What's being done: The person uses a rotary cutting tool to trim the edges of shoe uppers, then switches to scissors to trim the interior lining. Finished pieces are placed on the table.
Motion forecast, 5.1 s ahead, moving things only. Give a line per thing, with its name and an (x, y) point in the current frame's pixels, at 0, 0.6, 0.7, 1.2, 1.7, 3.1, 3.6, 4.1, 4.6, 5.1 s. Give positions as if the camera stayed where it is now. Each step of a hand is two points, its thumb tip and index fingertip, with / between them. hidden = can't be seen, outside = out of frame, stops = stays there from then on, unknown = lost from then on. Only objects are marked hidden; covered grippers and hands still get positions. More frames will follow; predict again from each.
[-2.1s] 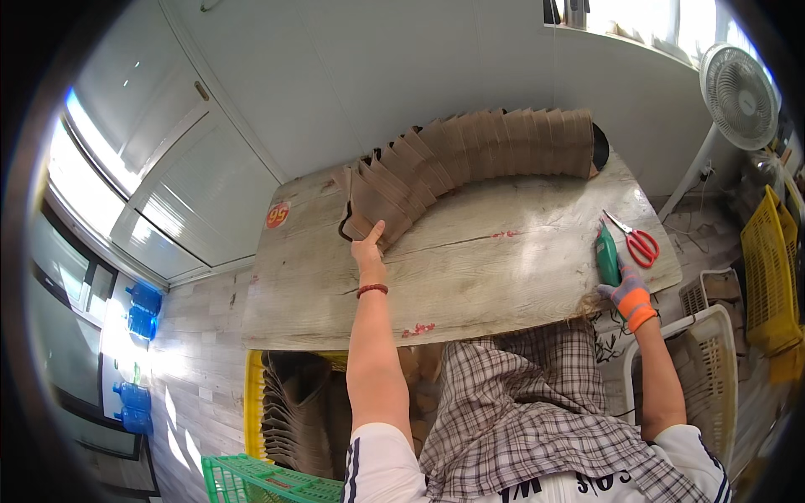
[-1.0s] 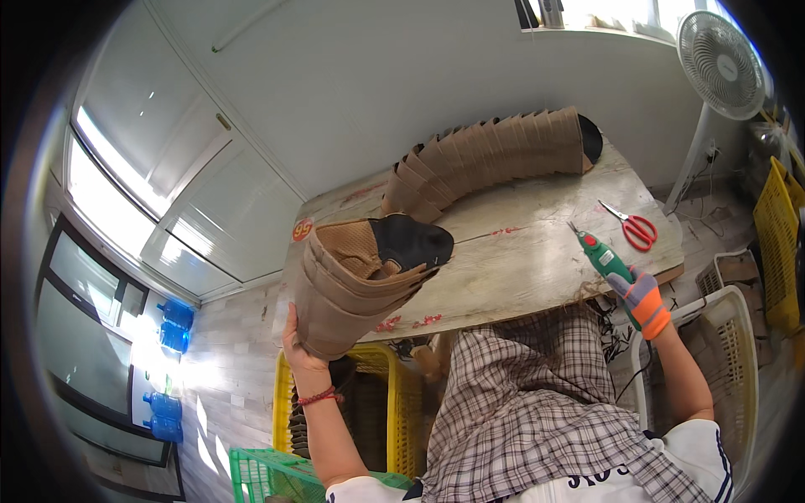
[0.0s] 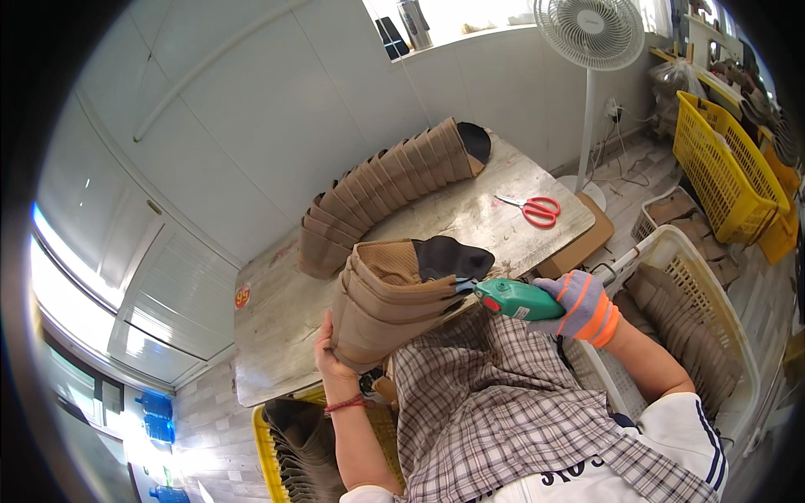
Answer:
green electric cutter: (518, 299) (487, 304) (481, 306) (457, 294) (452, 281) (479, 289) (493, 300) (476, 310) (446, 298) (440, 277)
nested brown shoe uppers: (392, 296) (386, 287) (381, 287) (366, 283) (351, 281) (241, 317) (355, 303) (374, 292) (355, 279) (342, 274)
left hand: (323, 317)/(338, 303) (318, 314)/(339, 297) (319, 318)/(336, 298) (365, 341)/(346, 316) (398, 342)/(387, 332) (210, 345)/(214, 331) (284, 323)/(299, 307) (314, 315)/(330, 296) (333, 323)/(327, 300) (378, 331)/(373, 321)
right hand: (533, 330)/(538, 285) (504, 336)/(509, 290) (497, 338)/(502, 293) (466, 329)/(471, 295) (458, 313)/(474, 289) (489, 315)/(499, 291) (508, 326)/(513, 284) (491, 342)/(496, 299) (457, 331)/(463, 295) (446, 304)/(460, 286)

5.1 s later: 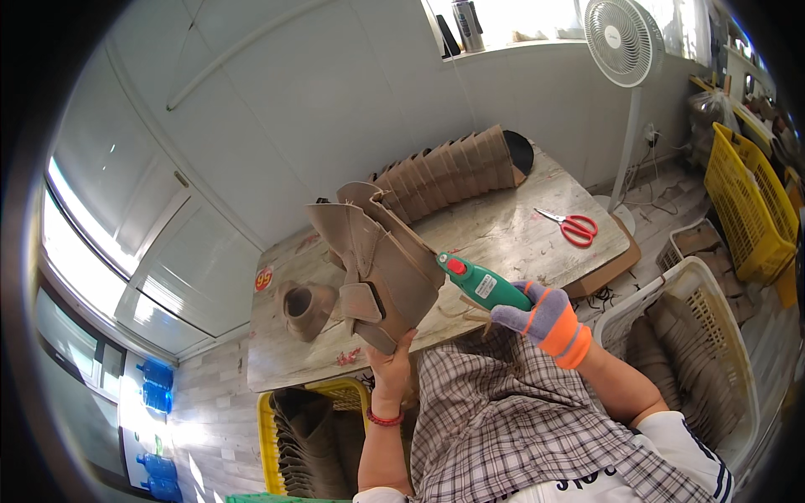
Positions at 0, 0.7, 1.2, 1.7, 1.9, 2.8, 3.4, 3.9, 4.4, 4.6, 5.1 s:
green electric cutter: (484, 285) (526, 298) (523, 305) (528, 318) (537, 323) (508, 312) (535, 319) (516, 334) (485, 325) (482, 314) (484, 285)
nested brown shoe uppers: (381, 270) (296, 302) (254, 282) (388, 299) (412, 297) (415, 298) (413, 304) (418, 307) (393, 287) (392, 282) (405, 281)
left hand: (412, 332)/(407, 322) (333, 344)/(322, 334) (271, 298)/(271, 304) (324, 300)/(340, 285) (350, 296)/(363, 282) (361, 299)/(378, 283) (354, 309)/(364, 291) (358, 307)/(371, 289) (371, 321)/(367, 296) (398, 324)/(388, 300) (439, 340)/(437, 329)
right hand: (490, 314)/(501, 296) (534, 319)/(541, 318) (531, 328)/(540, 314) (538, 350)/(546, 312) (548, 351)/(556, 311) (517, 347)/(521, 311) (551, 348)/(556, 305) (532, 362)/(537, 318) (495, 360)/(501, 322) (490, 348)/(497, 319) (490, 307)/(503, 304)

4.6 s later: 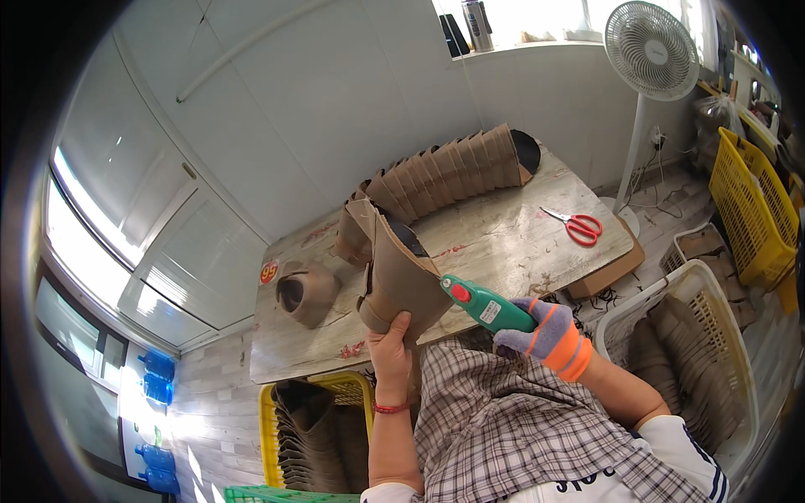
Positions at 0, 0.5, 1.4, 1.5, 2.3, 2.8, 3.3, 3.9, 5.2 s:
green electric cutter: (487, 307) (490, 279) (492, 290) (516, 287) (559, 296) (545, 305) (489, 308) (511, 289) (533, 316)
nested brown shoe uppers: (399, 274) (411, 274) (403, 279) (366, 281) (293, 277) stops
nested brown shoe uppers: (352, 236) (352, 236) (352, 236) (352, 236) (352, 236) (372, 236) (359, 279) (413, 273) (421, 305)
left hand: (404, 315)/(394, 292) (444, 333)/(442, 322) (433, 332)/(429, 326) (401, 337)/(396, 329) (345, 262)/(338, 260) (392, 266)/(383, 254) (382, 349)/(364, 327) (445, 353)/(435, 335) (345, 318)/(366, 300)
right hand: (494, 341)/(501, 313) (496, 300)/(508, 298) (499, 316)/(509, 306) (521, 310)/(528, 302) (562, 315)/(568, 316) (546, 323)/(556, 318) (496, 336)/(504, 310) (518, 318)/(526, 303) (541, 347)/(550, 305)

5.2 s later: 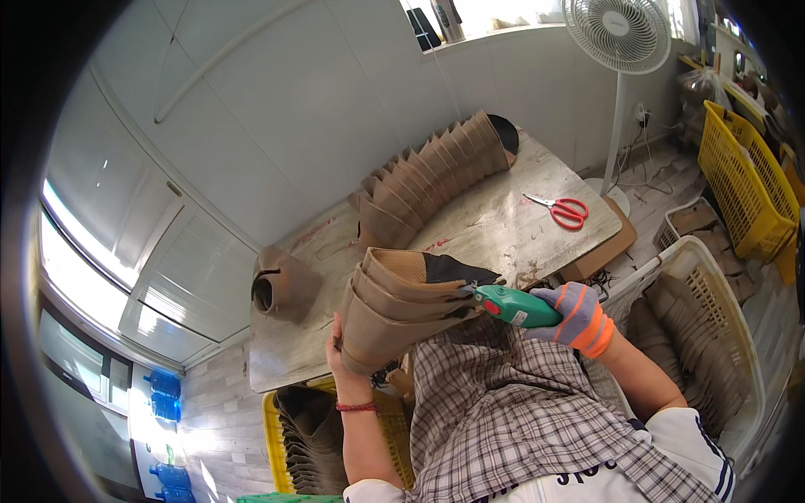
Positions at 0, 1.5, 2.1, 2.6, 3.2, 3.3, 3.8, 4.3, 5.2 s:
green electric cutter: (517, 307) (520, 300) (484, 293) (500, 275) (530, 304) (528, 309) (513, 311) (483, 307) (525, 295)
nested brown shoe uppers: (396, 306) (241, 261) (374, 271) (404, 268) (379, 300) (380, 302) (393, 300) (385, 290) (255, 242)
left hand: (331, 322)/(349, 303) (267, 291)/(258, 297) (387, 322)/(372, 296) (432, 344)/(434, 330) (320, 304)/(343, 285) (320, 307)/(341, 289) (334, 307)/(356, 290) (336, 306)/(349, 286) (273, 251)/(261, 256)
right hand: (528, 338)/(534, 295) (526, 325)/(535, 299) (493, 327)/(500, 298) (508, 300)/(515, 296) (539, 336)/(543, 299) (538, 341)/(544, 300) (525, 340)/(530, 299) (492, 341)/(497, 306) (528, 320)/(536, 299)

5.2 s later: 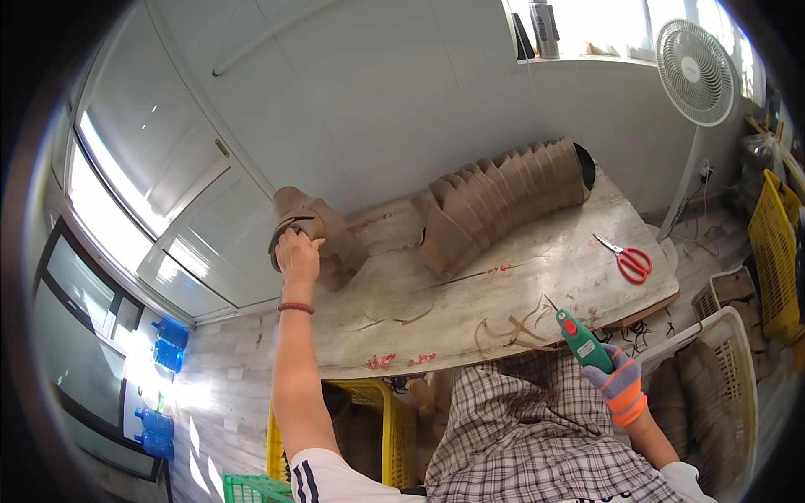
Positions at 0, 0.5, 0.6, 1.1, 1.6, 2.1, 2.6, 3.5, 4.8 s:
green electric cutter: (584, 345) (569, 346) (563, 342) (559, 341) (582, 316) (583, 354) (574, 360) (601, 338) (558, 339)
nested brown shoe uppers: (306, 229) (276, 220) (300, 251) (491, 304) (521, 318) (442, 321) (464, 325) (386, 332) (374, 338)
nested brown shoe uppers: (445, 236) (445, 236) (445, 236) (445, 236) (445, 236) (445, 236) (445, 236) (445, 236) (454, 299)
left hand: (322, 241)/(307, 243) (294, 247)/(287, 243) (306, 278)/(293, 256) (473, 340)/(462, 314) (499, 370)/(502, 358) (377, 304)/(395, 290) (400, 308)/(419, 296) (388, 352)/(380, 345) (436, 359)/(420, 336)
right hand: (582, 371)/(592, 350) (568, 376)/(578, 349) (564, 375)/(573, 346) (564, 376)/(569, 349) (588, 346)/(586, 338) (585, 388)/(598, 353) (576, 395)/(591, 354) (597, 365)/(608, 343) (563, 369)/(572, 343)

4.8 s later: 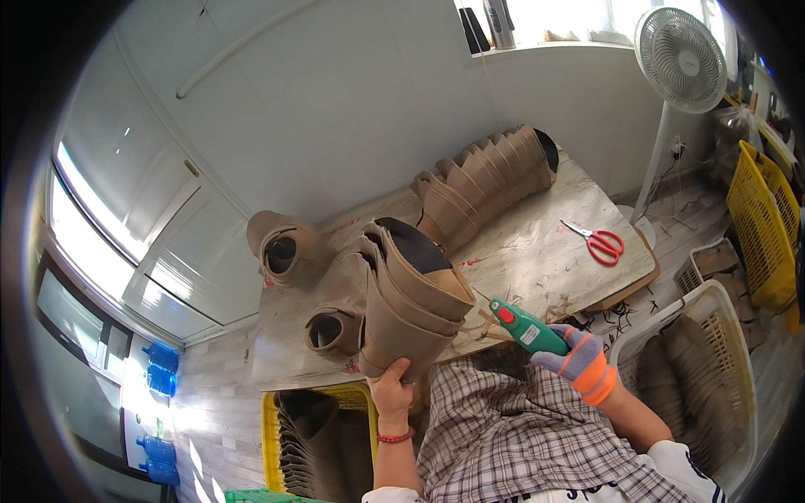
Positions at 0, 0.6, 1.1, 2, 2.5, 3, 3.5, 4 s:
green electric cutter: (527, 329) (543, 330) (557, 299) (563, 361) (533, 345) (562, 320) (526, 329) (545, 321)
nested brown shoe uppers: (409, 299) (446, 311) (473, 319) (433, 340) (439, 337) (358, 230) (431, 288) (459, 291)
brown shoe upper: hidden hidden hidden hidden hidden (380, 240) (370, 260) (370, 260)
left hand: (407, 359)/(390, 337) (455, 375)/(442, 354) (470, 394)/(471, 382) (349, 329)/(372, 314) (375, 342)/(384, 318) (372, 261)/(357, 267) (388, 325)/(383, 294) (461, 348)/(448, 327)
right hand: (534, 359)/(543, 333) (546, 370)/(557, 335) (564, 325)/(564, 324) (567, 394)/(579, 354) (537, 384)/(544, 351) (562, 349)/(572, 330) (532, 366)/(543, 334) (550, 354)/(556, 334)

